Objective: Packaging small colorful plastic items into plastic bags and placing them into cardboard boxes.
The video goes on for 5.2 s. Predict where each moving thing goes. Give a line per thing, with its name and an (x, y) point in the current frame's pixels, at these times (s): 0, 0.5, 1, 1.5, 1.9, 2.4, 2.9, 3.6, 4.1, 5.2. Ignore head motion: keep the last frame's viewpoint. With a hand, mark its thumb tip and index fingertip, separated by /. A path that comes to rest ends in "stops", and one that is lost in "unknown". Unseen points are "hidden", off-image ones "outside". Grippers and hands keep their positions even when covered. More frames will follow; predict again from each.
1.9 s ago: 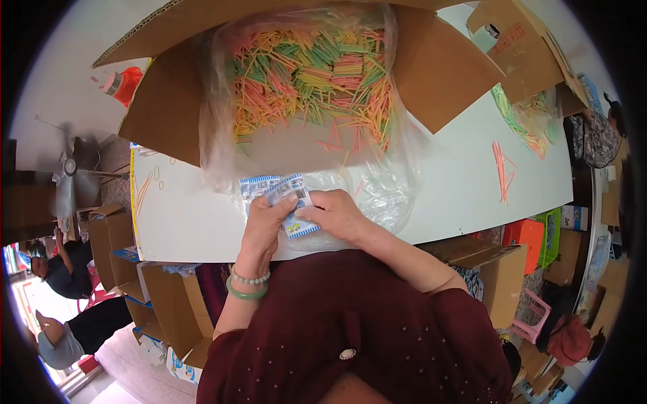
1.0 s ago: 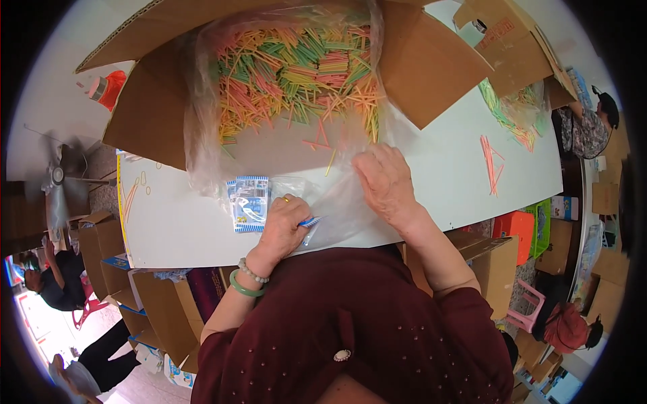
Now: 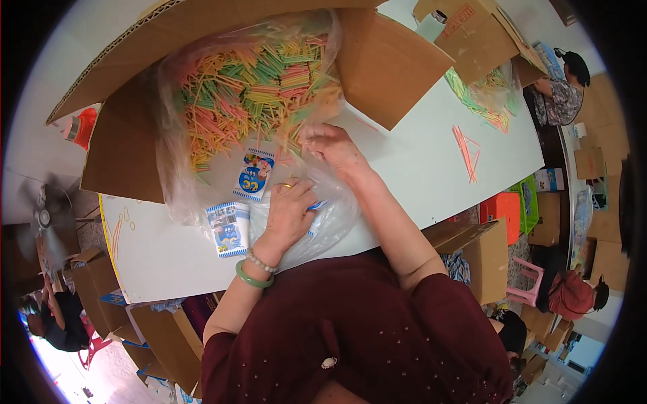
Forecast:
blue and white candy pouch: (315, 206) (326, 214) (325, 214) (292, 225) (244, 237) (303, 219) (267, 195) (265, 221) (270, 212) (280, 215)
bunch of colorful sticks: hidden hidden hidden (332, 100) (339, 106) hidden hidden (293, 204) (309, 188) (316, 172)
large clear plastic liner bag: (326, 187) (331, 179) (298, 211) stops
left hand: (312, 211)/(313, 205) (320, 215)/(321, 212) (318, 221)/(321, 212) (292, 230)/(288, 227) (248, 239)/(245, 228) (302, 220)/(299, 211) (260, 208)/(257, 198) (259, 214)/(263, 212) (262, 201)/(264, 200) (273, 214)/(268, 220)
right hand: (311, 143)/(307, 141) (377, 141)/(379, 136) (330, 126)/(327, 119) (328, 105)/(330, 99) (325, 118)/(322, 120) (287, 202)/(286, 196) (289, 201)/(287, 186) (288, 209)/(286, 208) (304, 174)/(302, 179) (312, 164)/(310, 165)

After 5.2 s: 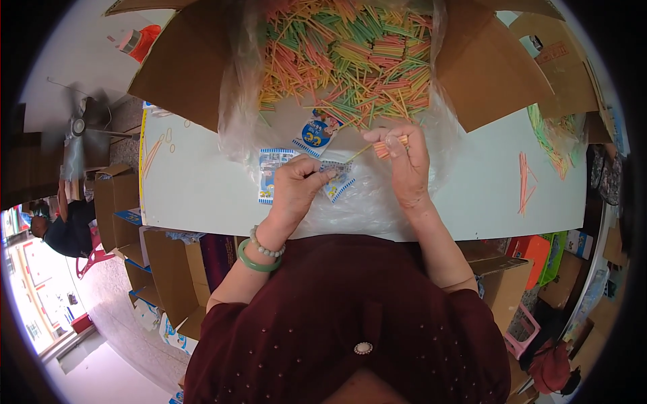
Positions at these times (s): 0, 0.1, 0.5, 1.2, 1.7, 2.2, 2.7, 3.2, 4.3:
blue and white candy pouch: (337, 179) (339, 177) (350, 189) (348, 196) (339, 177) (343, 176) (288, 185) (304, 186) (209, 195)
bunch of colorful sticks: (389, 146) (389, 143) (360, 154) (355, 162) (350, 167) hidden hidden hidden hidden
left hand: (329, 175)/(323, 179) (332, 175)/(323, 181) (345, 178)/(335, 183) (349, 181)/(350, 178) (330, 171)/(342, 161) (334, 180)/(339, 166) (277, 180)/(286, 165) (290, 184)/(297, 174) (317, 173)/(321, 158)
right hand: (388, 138)/(385, 138) (391, 132)/(387, 131) (366, 147)/(364, 143) (348, 164)/(347, 167) (360, 179)/(356, 162) (355, 182)/(349, 176) (342, 161)/(337, 145) (320, 191)/(319, 184) (349, 117)/(329, 93)

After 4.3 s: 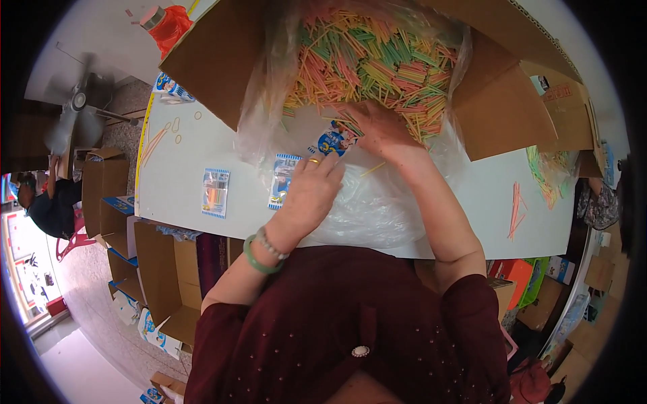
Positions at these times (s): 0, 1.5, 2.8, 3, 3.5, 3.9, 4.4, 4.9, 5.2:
blue and white candy pouch: (336, 140) (336, 140) (336, 140) (336, 140) (336, 140) (336, 140) (334, 137) (344, 143) (366, 167)
bunch of colorful sticks: hidden hidden (377, 142) (375, 156) (368, 187) (358, 194) (372, 178) (381, 169) (390, 171)
left hand: (330, 183)/(336, 170) (358, 193)/(365, 181) (351, 192)/(358, 174) (353, 202)/(361, 189) (362, 189)/(368, 165) (352, 191)/(359, 177) (331, 141)/(314, 131) (343, 143)/(343, 141) (356, 166)/(358, 167)
right hand: (364, 133)/(348, 107) (393, 142)/(394, 134) (367, 153)/(369, 143) (366, 137)/(371, 132) (362, 187)/(361, 172) (356, 192)/(357, 181) (368, 188)/(371, 181) (377, 168)/(373, 161) (379, 173)/(376, 162)

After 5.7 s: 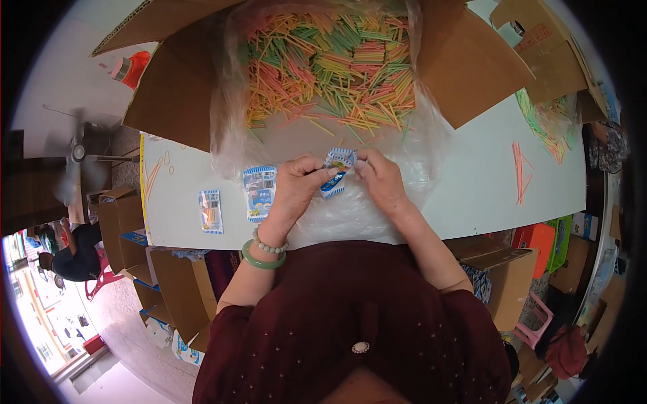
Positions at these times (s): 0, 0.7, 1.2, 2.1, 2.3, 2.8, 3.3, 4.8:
blue and white candy pouch: (338, 171) (351, 185) (347, 192) (352, 167) (332, 177) (242, 213) (218, 204) (223, 209)
left hand: (333, 173)/(331, 174) (349, 184)/(344, 186) (349, 178)/(356, 172) (347, 187)/(345, 161) (330, 184)/(331, 172) (240, 204)/(240, 193) (218, 201)/(209, 194) (340, 170)/(332, 141)
right hand: (357, 163)/(357, 164) (379, 129)/(371, 136) (349, 159)/(338, 155) (360, 170)/(354, 166) (345, 171)/(343, 170) (326, 183)/(325, 177) (379, 108)/(372, 92) (355, 137)/(354, 128)

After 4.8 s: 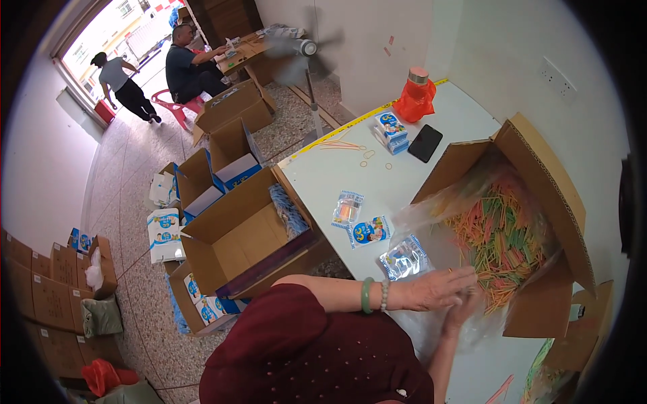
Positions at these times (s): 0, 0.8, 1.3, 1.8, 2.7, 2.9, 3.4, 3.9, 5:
blue and white candy pouch: (404, 260) (404, 260) (400, 259) (427, 280) (425, 289) (427, 289) (429, 309) (429, 306) (440, 302)
bunch of colorful sticks: (469, 292) (434, 292) (436, 297) (441, 289) (456, 305) (460, 309) (466, 297) (464, 306) (453, 302)
left hand: (454, 299)/(468, 282) (412, 274)/(423, 258) (402, 250)/(396, 242) (426, 272)/(429, 269) (423, 288)/(419, 288) (423, 288)/(420, 287) (430, 306)/(425, 304) (430, 303)/(428, 303) (432, 302)/(435, 301)
right hand: (466, 290)/(468, 285) (429, 295)/(433, 290) (432, 297)/(432, 295) (437, 288)/(439, 276) (436, 300)/(436, 297) (465, 298)/(462, 299) (478, 293)/(474, 293) (471, 304)/(472, 305) (463, 301)/(457, 303)

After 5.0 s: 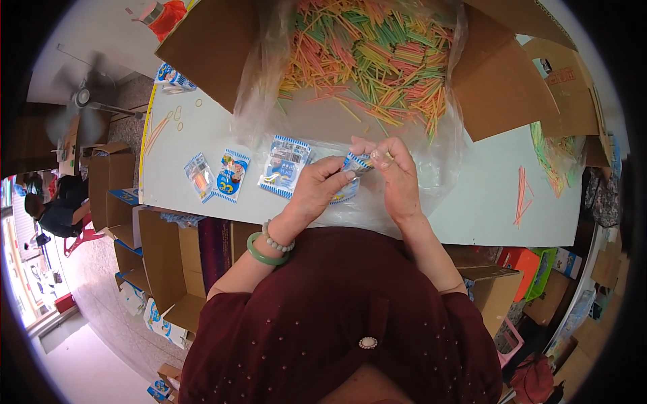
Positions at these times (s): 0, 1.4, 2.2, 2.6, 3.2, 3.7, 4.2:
blue and white candy pouch: (350, 176) (328, 175) (231, 173) (233, 172) (210, 158) (208, 164) (208, 164)
bunch of colorful sticks: hidden hidden hidden hidden hidden (390, 83) (415, 85)
left hand: (351, 175)/(355, 170) (325, 181)/(325, 175) (229, 160)/(224, 160) (215, 167)/(201, 166) (230, 174)/(200, 153) (294, 178)/(294, 155) (314, 183)/(314, 157)
right hand: (378, 151)/(375, 157) (330, 180)/(324, 175) (339, 181)/(337, 183) (347, 180)/(344, 181) (389, 133)/(386, 122) (389, 105)/(388, 93) (402, 99)/(401, 85)

